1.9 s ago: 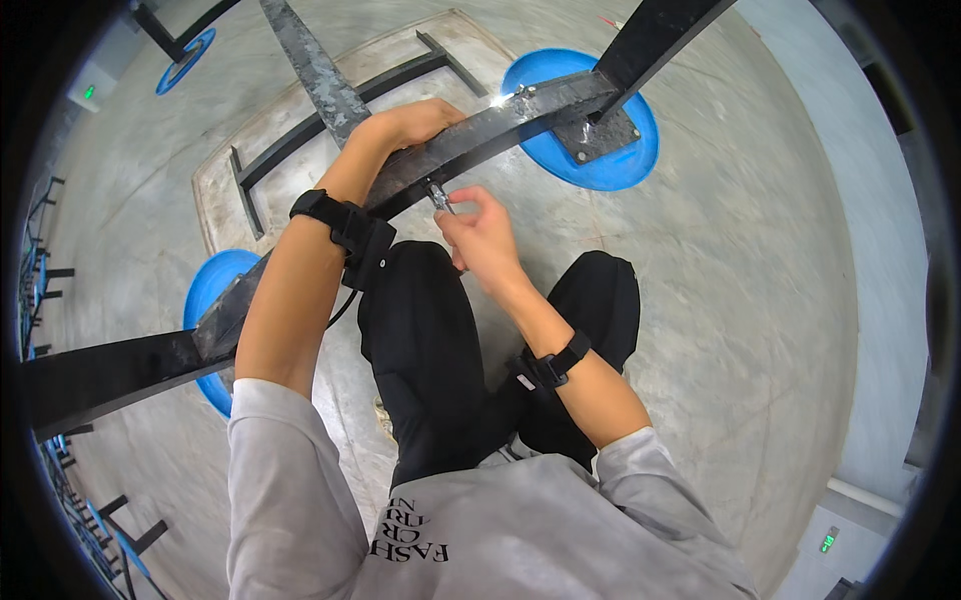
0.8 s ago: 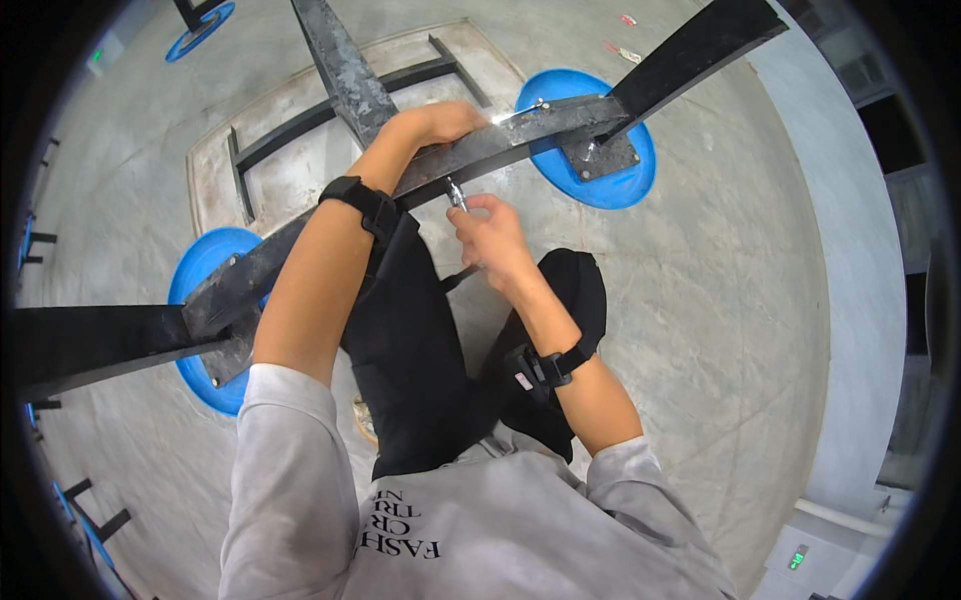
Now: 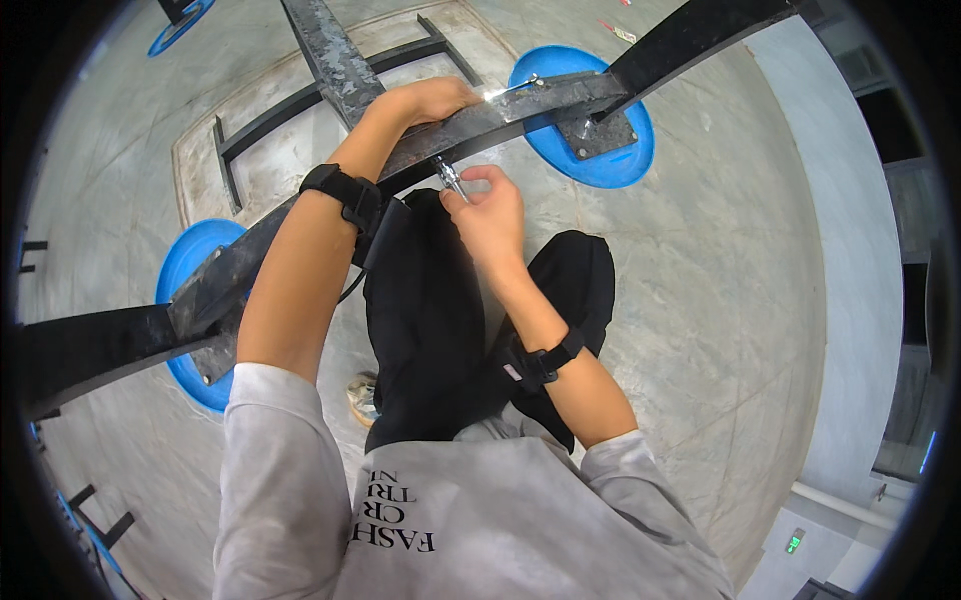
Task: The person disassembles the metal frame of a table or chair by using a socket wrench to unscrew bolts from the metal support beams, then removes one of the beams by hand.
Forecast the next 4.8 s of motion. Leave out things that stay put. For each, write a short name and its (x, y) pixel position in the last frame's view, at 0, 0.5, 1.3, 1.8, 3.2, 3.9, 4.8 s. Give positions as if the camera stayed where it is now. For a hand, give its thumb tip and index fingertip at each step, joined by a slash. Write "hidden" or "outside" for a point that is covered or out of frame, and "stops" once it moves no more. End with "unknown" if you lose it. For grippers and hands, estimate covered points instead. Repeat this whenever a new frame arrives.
chrome ratchet socket wrench with black grip: (459, 190) (483, 231) (478, 243) (488, 233) (466, 204) (480, 251) (473, 248)
left hand: (482, 106)/(485, 102) (479, 107)/(474, 109) (481, 103)/(472, 109) (481, 105)/(470, 114) (490, 102)/(463, 115) (495, 106)/(470, 118) (484, 105)/(473, 118)
right hand: (448, 198)/(463, 187) (460, 217)/(465, 204) (473, 217)/(473, 199) (459, 213)/(458, 206) (465, 216)/(452, 200) (480, 221)/(473, 209) (467, 216)/(459, 212)

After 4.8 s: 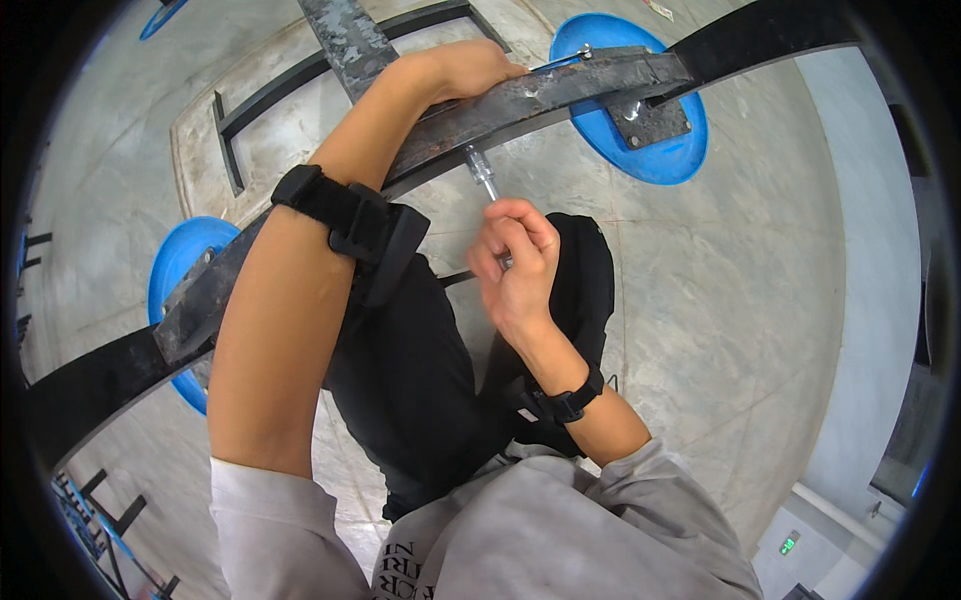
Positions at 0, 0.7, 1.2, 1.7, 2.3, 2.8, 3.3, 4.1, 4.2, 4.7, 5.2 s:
chrome ratchet socket wrench with black grip: (505, 258) (507, 243) (514, 256) (505, 252) (518, 237) (521, 252) (507, 239) (536, 244) (521, 253) (509, 230) (528, 235)
left hand: (515, 77)/(500, 90) (525, 75)/(487, 91) (530, 73)/(503, 82) (541, 72)/(505, 87) (527, 64)/(490, 83) (539, 64)/(505, 72) (533, 68)/(501, 76) (537, 53)/(523, 63) (518, 65)/(503, 70) (522, 47)/(501, 52) (558, 83)/(516, 85)
right hand: (497, 218)/(489, 214) (488, 222)/(478, 218) (506, 214)/(490, 196) (492, 219)/(483, 212) (487, 216)/(478, 211) (517, 212)/(513, 199) (497, 223)/(485, 218) (523, 200)/(521, 180) (502, 218)/(498, 196) (485, 228)/(487, 217) (497, 220)/(510, 201)

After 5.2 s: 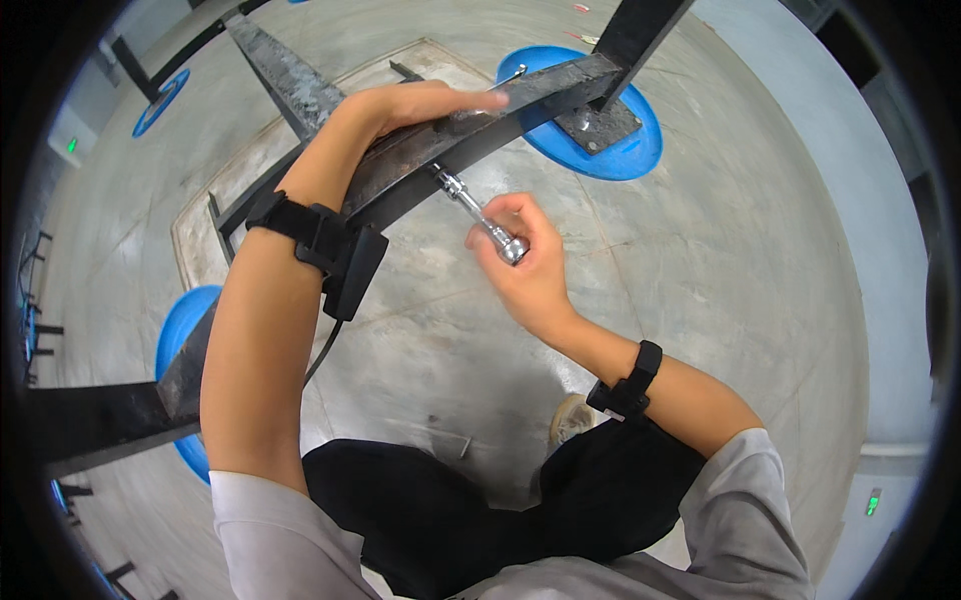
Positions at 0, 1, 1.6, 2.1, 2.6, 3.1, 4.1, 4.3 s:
chrome ratchet socket wrench with black grip: (510, 249) (479, 258) (486, 250) (500, 247) (497, 247) (490, 252) (491, 248) (509, 244)
left hand: (499, 106)/(468, 127) (451, 186)/(427, 131) (443, 178)/(415, 125) (447, 175)/(422, 126) (441, 172)/(422, 113) stops
right hand: (477, 242)/(484, 219) (460, 241)/(460, 231) (465, 241)/(462, 232) (466, 240)/(461, 223) (467, 242)/(477, 213) (471, 244)/(478, 227) (474, 238)/(481, 208) (470, 245)/(480, 209)

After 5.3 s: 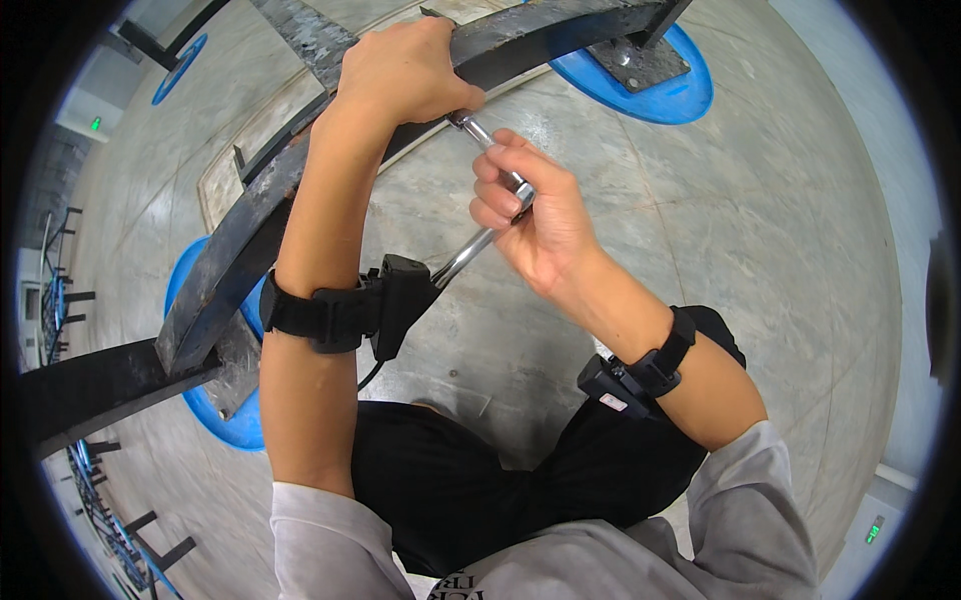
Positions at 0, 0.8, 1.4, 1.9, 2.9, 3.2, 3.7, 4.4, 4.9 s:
chrome ratchet socket wrench with black grip: (520, 196) (516, 200) (522, 188) (522, 176) (522, 193) (511, 179) (521, 192) stops
right hand: (496, 153)/(499, 138) (495, 147)/(500, 142) (500, 148)/(506, 145) (480, 169)/(494, 147) (498, 147)/(504, 145) (481, 162)/(497, 152) (490, 151)/(498, 147) (484, 152)/(501, 155) (475, 194)/(484, 152)

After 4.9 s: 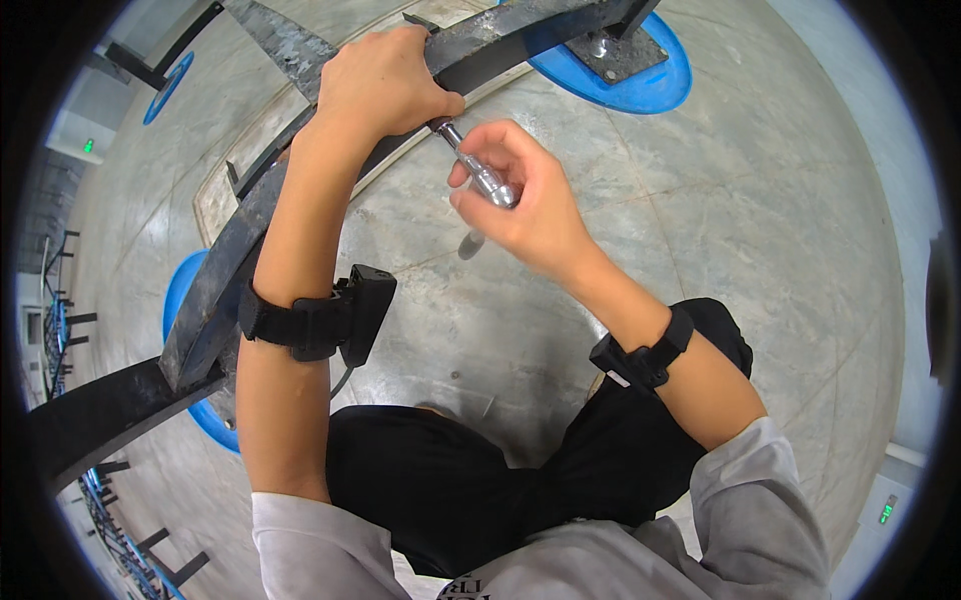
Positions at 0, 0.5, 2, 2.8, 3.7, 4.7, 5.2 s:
chrome ratchet socket wrench with black grip: (503, 195) (516, 191) (506, 192) (510, 191) (490, 209) (487, 218) (491, 198)
right hand: (463, 196)/(469, 154) (460, 185)/(481, 144) (475, 184)/(486, 120) (495, 184)/(477, 117) (459, 189)/(453, 135) (457, 185)/(453, 132) (477, 191)/(466, 95)

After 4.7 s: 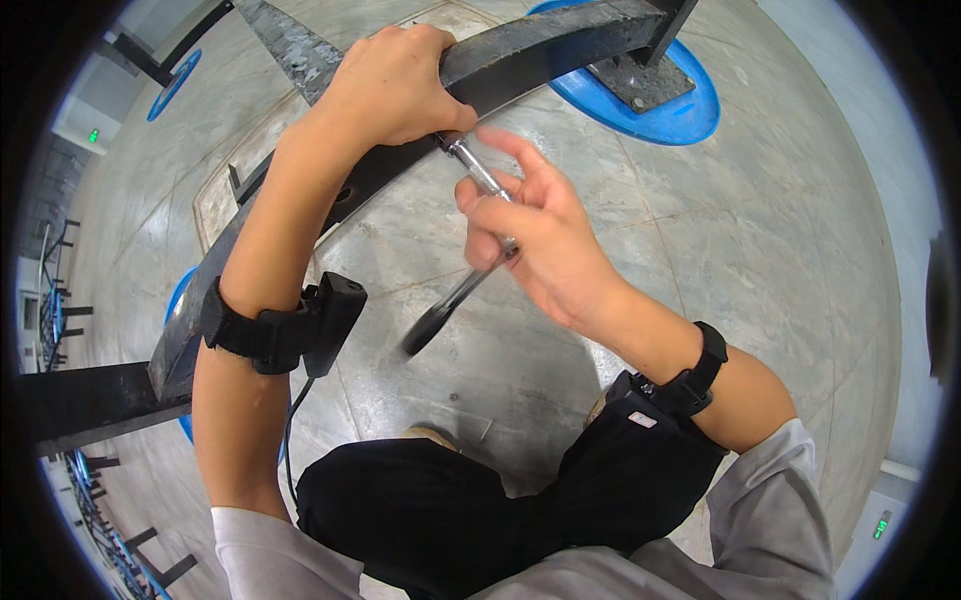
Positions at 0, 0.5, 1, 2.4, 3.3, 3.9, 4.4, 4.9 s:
chrome ratchet socket wrench with black grip: (508, 242) (512, 221) (511, 216) (510, 226) (526, 217) (509, 219) (512, 218) (527, 210)
left hand: (456, 115)/(435, 52) (460, 113)/(439, 47) (457, 112)/(437, 48) (463, 111)/(441, 47) (461, 114)/(434, 81) (457, 112)/(428, 76) (457, 111)/(433, 61) (456, 110)/(431, 62)
right hand: (481, 206)/(475, 150) (498, 213)/(494, 112) (494, 206)/(486, 119) (504, 183)/(480, 142) (489, 208)/(473, 151) (483, 225)/(498, 124) (486, 222)/(479, 128) (489, 210)/(490, 150)

